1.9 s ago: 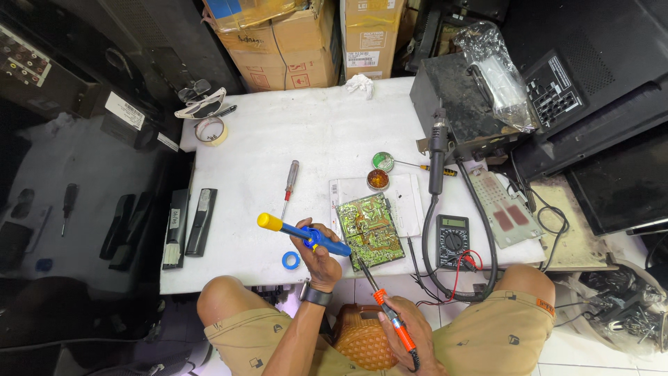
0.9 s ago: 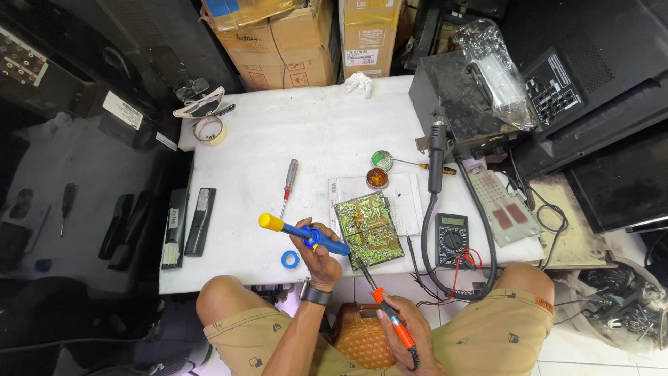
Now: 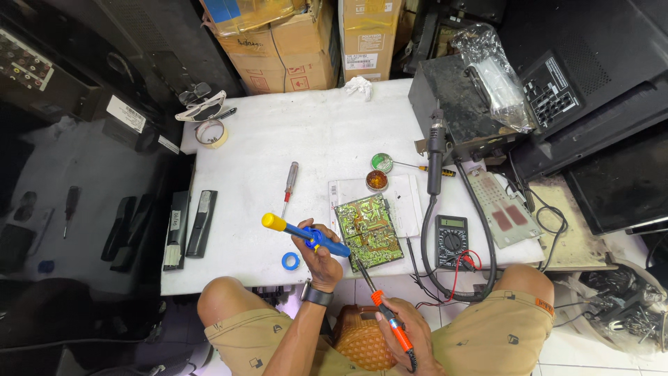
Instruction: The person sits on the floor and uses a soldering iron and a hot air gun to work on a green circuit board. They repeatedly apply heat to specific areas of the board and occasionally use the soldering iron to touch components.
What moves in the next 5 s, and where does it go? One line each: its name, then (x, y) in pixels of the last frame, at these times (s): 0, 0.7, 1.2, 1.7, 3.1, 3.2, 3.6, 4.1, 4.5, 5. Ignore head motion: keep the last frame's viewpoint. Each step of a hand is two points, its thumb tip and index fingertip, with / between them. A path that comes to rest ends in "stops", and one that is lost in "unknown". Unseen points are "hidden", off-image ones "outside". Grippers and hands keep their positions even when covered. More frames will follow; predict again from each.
blue and yellow desoldering pump: (314, 237) (320, 236) (298, 256) (338, 261) (380, 320) (378, 323) (383, 336) (399, 326) (296, 260) (289, 277)
orange-handled soldering iron: (383, 307) (383, 306) (413, 302) (422, 278) (458, 273) (451, 281) (437, 297) (470, 281) (493, 284) (470, 298)
left hand: (320, 250)/(313, 224) (326, 249)/(319, 222) (308, 269)/(300, 242) (356, 261)/(347, 247) (373, 324)/(381, 306) (372, 318)/(375, 311) (408, 337)/(404, 325) (417, 332)/(408, 316) (319, 248)/(308, 247) (309, 265)/(300, 266)
right hand: (379, 317)/(381, 299) (381, 317)/(382, 298) (408, 309)/(415, 291) (418, 284)/(427, 269) (458, 284)/(460, 263) (453, 293)/(451, 272) (442, 309)/(435, 285) (474, 294)/(472, 271) (494, 294)/(501, 275) (468, 309)/(476, 288)

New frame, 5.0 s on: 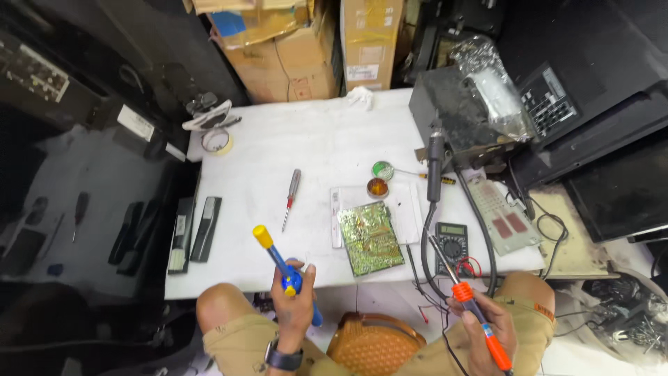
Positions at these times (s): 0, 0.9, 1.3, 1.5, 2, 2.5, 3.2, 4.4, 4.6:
blue and yellow desoldering pump: (291, 279) (295, 275) (308, 255) (310, 259) (308, 263) (303, 259) stops
orange-handled soldering iron: (470, 303) (389, 311) stops
left hand: (311, 267)/(302, 269) (311, 270)/(299, 261) (322, 259)/(312, 243) (322, 263)/(312, 246) (320, 268)/(312, 250) (315, 265)/(306, 245) stops
right hand: (467, 314)/(476, 293) (387, 319)/(390, 303) (383, 321)/(386, 305) (382, 323)/(385, 306) (380, 323)/(384, 307) (379, 323)/(382, 307) (378, 322)/(381, 305) stops

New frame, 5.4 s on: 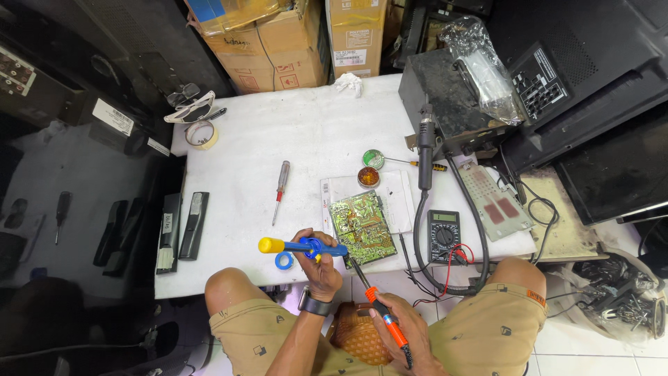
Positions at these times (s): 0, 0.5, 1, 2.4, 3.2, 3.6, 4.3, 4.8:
blue and yellow desoldering pump: (310, 248) (292, 250) (326, 259) stops
orange-handled soldering iron: (378, 304) (395, 310) (387, 311) (379, 307) stops
left hand: (325, 256)/(313, 233) (309, 253)/(299, 239) (343, 258)/(338, 248) stops
right hand: (374, 313)/(377, 296) (391, 318)/(397, 301) (382, 321)/(386, 302) (376, 316)/(378, 300) (373, 311)/(372, 299) stops

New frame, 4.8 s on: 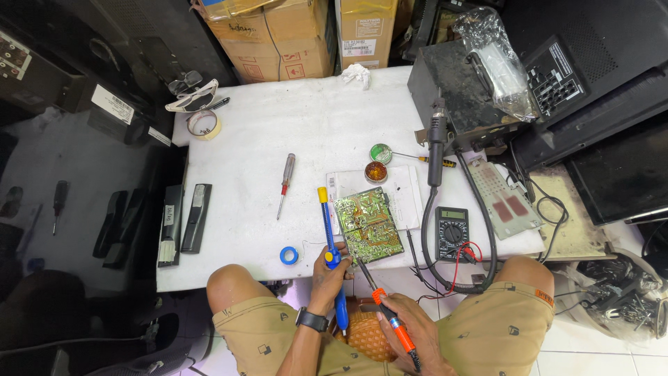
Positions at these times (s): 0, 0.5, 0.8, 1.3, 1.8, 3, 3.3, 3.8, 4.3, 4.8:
blue and yellow desoldering pump: (333, 258) (333, 258) (334, 258) (374, 301) (385, 338) (301, 244) (305, 249) stops
orange-handled soldering iron: (385, 307) (385, 307) (386, 307) (479, 281) (458, 292) (390, 309) (385, 306) (382, 308) (387, 306) (389, 306)
left hand: (350, 257)/(347, 246) (350, 258)/(347, 247) (350, 258)/(347, 246) (376, 316)/(372, 286) (405, 345)/(401, 323) (307, 247)/(296, 228) (313, 256)/(301, 235) stops
right hand: (381, 315)/(381, 298) (381, 316)/(383, 299) (382, 314)/(383, 297) (469, 291)/(488, 272) (461, 303)/(460, 280) (386, 320)/(389, 301) (381, 317)/(383, 297) (379, 319)/(380, 300) (385, 317)/(385, 296) (387, 314)/(387, 295)

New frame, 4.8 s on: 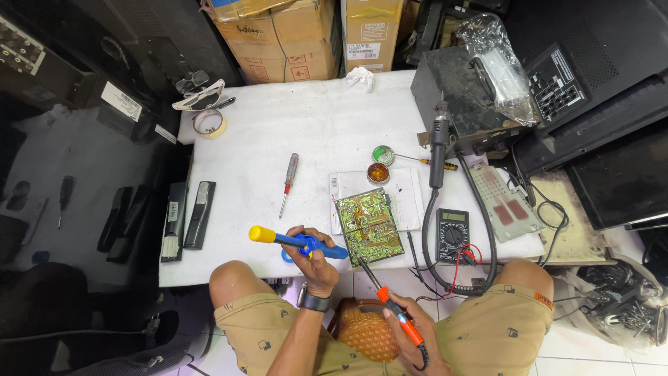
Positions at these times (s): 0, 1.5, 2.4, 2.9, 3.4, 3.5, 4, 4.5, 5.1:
blue and yellow desoldering pump: (306, 244) (320, 250) (333, 252) (335, 252) (335, 252) (335, 251) (332, 248) stops
orange-handled soldering iron: (389, 304) (403, 306) stops
left hand: (316, 250)/(303, 231) (337, 241)/(332, 234) (350, 252)/(349, 241) (351, 253)/(349, 243) (351, 254)/(349, 244) (351, 253)/(348, 243) (348, 249)/(346, 233) stops
right hand: (387, 312)/(388, 293) (400, 315)/(403, 296) stops

